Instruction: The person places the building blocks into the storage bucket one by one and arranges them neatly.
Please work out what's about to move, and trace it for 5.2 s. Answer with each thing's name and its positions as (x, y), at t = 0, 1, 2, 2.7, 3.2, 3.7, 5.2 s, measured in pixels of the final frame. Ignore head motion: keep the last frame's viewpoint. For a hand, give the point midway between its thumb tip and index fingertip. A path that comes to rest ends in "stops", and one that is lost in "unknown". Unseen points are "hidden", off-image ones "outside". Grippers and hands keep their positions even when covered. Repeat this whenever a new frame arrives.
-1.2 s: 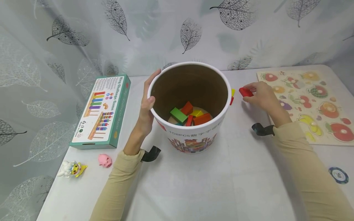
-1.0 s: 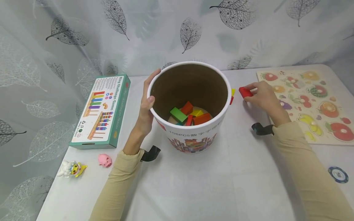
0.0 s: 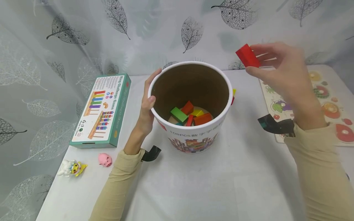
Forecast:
red rectangular block: (248, 57) (204, 118) stops
yellow rectangular block: hidden hidden hidden (229, 116) (230, 119) (231, 121) (216, 71)
right hand: (249, 59) (213, 74) (224, 107) (228, 118) (230, 121) (231, 124) (220, 73)

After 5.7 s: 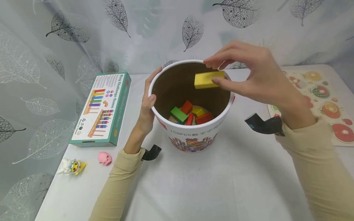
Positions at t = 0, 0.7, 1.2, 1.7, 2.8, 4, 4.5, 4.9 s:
yellow rectangular block: (209, 80) (199, 109) stops
plain wooden block: hidden hidden hidden hidden (240, 83) (214, 68) (195, 121) (195, 121)
right hand: (214, 74) (237, 62) (224, 89) (220, 94) (240, 84) (218, 69) (219, 71) (238, 88)

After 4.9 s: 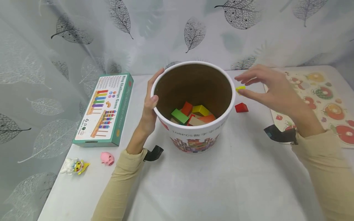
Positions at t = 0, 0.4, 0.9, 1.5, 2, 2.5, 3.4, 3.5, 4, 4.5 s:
red triangular block: (241, 108) (241, 108) (253, 76) (210, 76) (207, 111) stops
small yellow cube: (241, 89) (241, 89) (241, 89) (241, 89) (241, 89) (241, 89) (242, 84) (243, 76) (216, 66) (204, 95)
right hand: (240, 89) (241, 110) (252, 79) (214, 81) (228, 70) (241, 72) (242, 83) (243, 75) (224, 66) (214, 74)

